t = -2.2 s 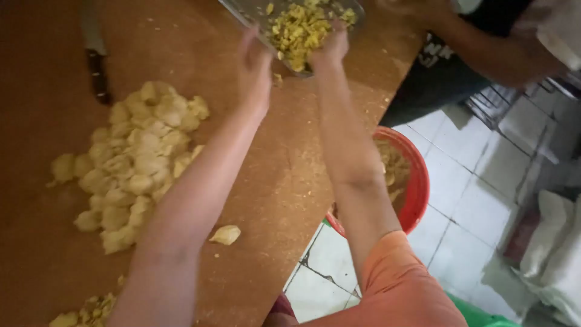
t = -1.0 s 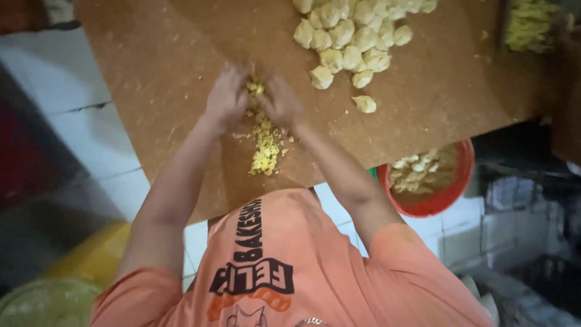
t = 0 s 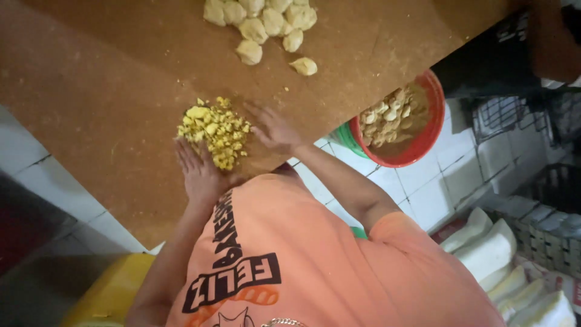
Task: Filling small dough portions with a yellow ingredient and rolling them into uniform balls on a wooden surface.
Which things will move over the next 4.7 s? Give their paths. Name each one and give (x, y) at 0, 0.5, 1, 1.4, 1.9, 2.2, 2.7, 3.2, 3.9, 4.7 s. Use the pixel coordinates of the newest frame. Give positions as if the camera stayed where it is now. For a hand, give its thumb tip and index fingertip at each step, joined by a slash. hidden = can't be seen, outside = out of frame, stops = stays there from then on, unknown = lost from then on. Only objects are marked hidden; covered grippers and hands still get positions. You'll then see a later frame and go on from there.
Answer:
small dough portion: (304, 66) (305, 107) (263, 129) (225, 150) (158, 147) (179, 129) (195, 126) (220, 129) (214, 116) (256, 121)
left hand: (241, 172)/(200, 140) (253, 158)/(208, 126) (243, 148)/(216, 129) (222, 157)/(218, 142) (151, 145)/(143, 142) (170, 127)/(171, 122) (194, 129)/(185, 119) (218, 126)/(203, 120) (208, 121)/(206, 104) (250, 136)/(259, 121)
right hand: (260, 123)/(257, 100) (303, 110)/(303, 101) (291, 102)/(306, 88) (231, 154)/(232, 144) (198, 118)/(191, 106) (181, 121)/(173, 105) (200, 128)/(201, 106) (231, 133)/(228, 123) (218, 120)/(215, 102) (263, 134)/(265, 131)

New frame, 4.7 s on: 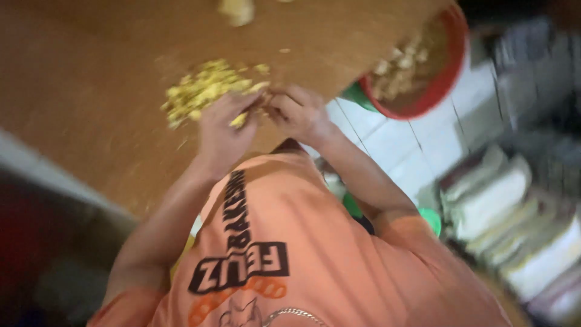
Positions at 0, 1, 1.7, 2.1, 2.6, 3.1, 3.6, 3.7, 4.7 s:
small dough portion: (258, 93) (290, 92) (401, 83) hidden hidden hidden hidden hidden hidden
small dough portion: hidden hidden (288, 124) (312, 82) (283, 84) (170, 137) (161, 115) (164, 114) (146, 122)
left hand: (254, 112)/(262, 94) (253, 36)/(258, 16) (279, 135)/(295, 107) (233, 102)/(217, 82) (266, 161)/(260, 136) (172, 140)/(162, 125) (153, 119)/(149, 110) (160, 114)/(158, 105) (144, 126)/(135, 115)
right hand: (267, 106)/(269, 103) (288, 89)/(285, 89) (383, 105)/(384, 103) (305, 90)/(316, 71) (286, 65)/(301, 34) (201, 113)/(193, 92) (180, 104)/(171, 91) (175, 109)/(165, 94) (144, 97)/(138, 88)

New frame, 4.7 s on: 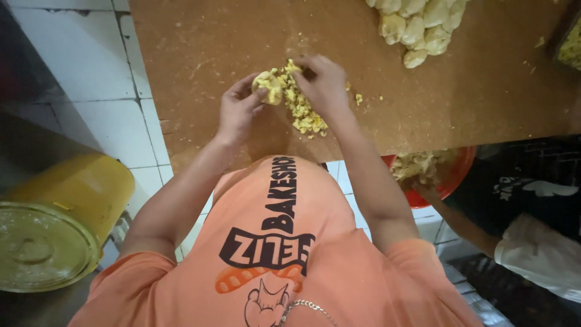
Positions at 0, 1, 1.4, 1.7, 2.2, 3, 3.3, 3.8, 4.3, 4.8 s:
small dough portion: (268, 87) (330, 108) (336, 124) (347, 129) (375, 135) (376, 131) (387, 157) hidden hidden hidden
small dough portion: hidden hidden hidden hidden hidden hidden (412, 102) (385, 143) (374, 136) (296, 116)
left hand: (266, 90)/(262, 75) (322, 116)/(337, 100) (331, 133)/(340, 116) (333, 144)/(348, 140) (351, 127)/(351, 109) (443, 13)/(447, 4) (423, 89)/(426, 95) (352, 136)/(350, 125) (330, 172)/(340, 153) (294, 116)/(293, 103)
right hand: (293, 72)/(292, 62) (331, 113)/(339, 99) (337, 136)/(340, 123) (341, 139)/(342, 145) (377, 140)/(384, 135) (379, 130)/(384, 123) (397, 166)/(397, 165) (375, 148)/(379, 147) (379, 124)/(397, 123) (337, 128)/(344, 104)

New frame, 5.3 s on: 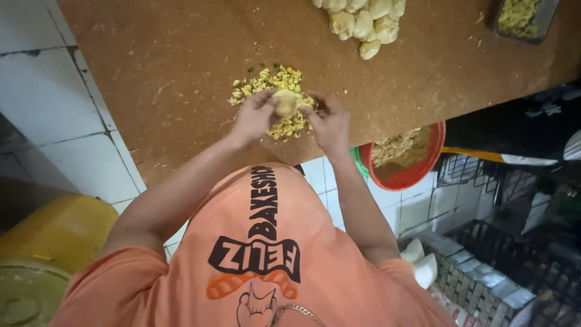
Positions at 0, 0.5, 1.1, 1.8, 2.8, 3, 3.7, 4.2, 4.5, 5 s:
small dough portion: (286, 104) (304, 99) (308, 107) (331, 116) (343, 120) (341, 130) hidden hidden hidden hidden
small dough portion: hidden hidden hidden hidden (387, 51) (368, 77) (371, 131) (357, 134) (350, 135) (236, 135)
left hand: (278, 99)/(280, 91) (318, 111)/(310, 88) (303, 112)/(308, 100) (323, 123)/(326, 107) (393, 28)/(401, 28) (370, 72)/(370, 78) (352, 149)/(352, 119) (304, 157)/(305, 151) (311, 169)/(317, 139) (236, 139)/(236, 125)
right hand: (300, 108)/(310, 92) (314, 113)/(309, 104) (313, 120)/(318, 102) (339, 122)/(344, 118) (346, 118)/(347, 119) (343, 134)/(350, 131) (372, 138)/(380, 129) (350, 93)/(373, 74) (341, 134)/(351, 131) (275, 121)/(275, 110)

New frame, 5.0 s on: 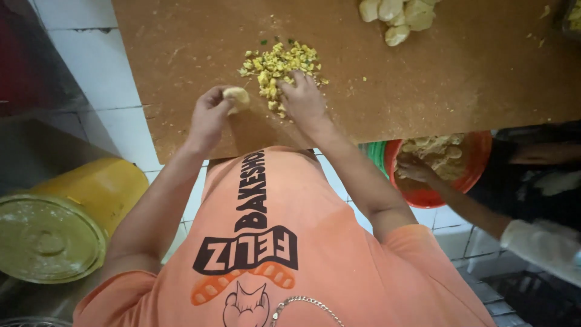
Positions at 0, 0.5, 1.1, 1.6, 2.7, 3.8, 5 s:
small dough portion: (236, 98) (291, 76) (297, 65) (299, 63) (346, 89) (364, 100) hidden
left hand: (235, 103)/(237, 89) (295, 85)/(289, 69) (303, 73)/(301, 54) (292, 66)/(299, 54) (341, 100)/(338, 81) outside (304, 149)/(302, 143)
right hand: (281, 95)/(282, 83) (297, 95)/(299, 67) (303, 74)/(309, 52) (308, 68)/(314, 41) (344, 105)/(353, 98) (364, 96)/(369, 94) (341, 86)/(371, 61)

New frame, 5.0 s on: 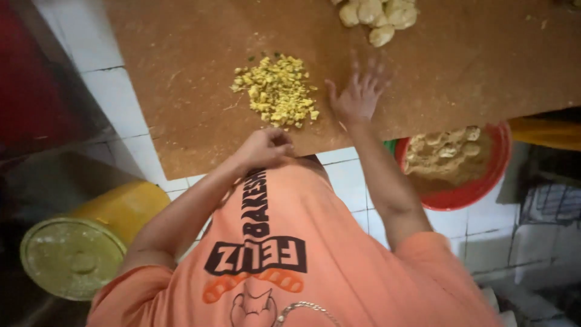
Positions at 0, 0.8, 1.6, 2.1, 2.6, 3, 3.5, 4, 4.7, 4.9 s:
small dough portion: hidden (225, 118) (289, 69) (296, 61) (349, 60) (395, 158) (326, 91) (355, 105) (423, 134) hidden
small dough portion: hidden hidden hidden hidden hidden hidden hidden hidden (342, 84) (357, 124)
left hand: (295, 148)/(293, 142) (222, 116)/(224, 107) (297, 80)/(290, 59) (289, 72)/(297, 49) (342, 78)/(341, 67) (383, 161)/(399, 157) (319, 99)/(316, 80) outside (337, 86)/(342, 73) (355, 120)/(353, 112)
right hand: (329, 84)/(356, 56) (270, 110)/(268, 91) (300, 88)/(296, 79) (303, 61)/(303, 58) (351, 85)/(349, 78) (389, 168)/(394, 161) (330, 100)/(332, 92) (361, 106)/(358, 106) (404, 148)/(410, 144) (362, 133)/(371, 125)

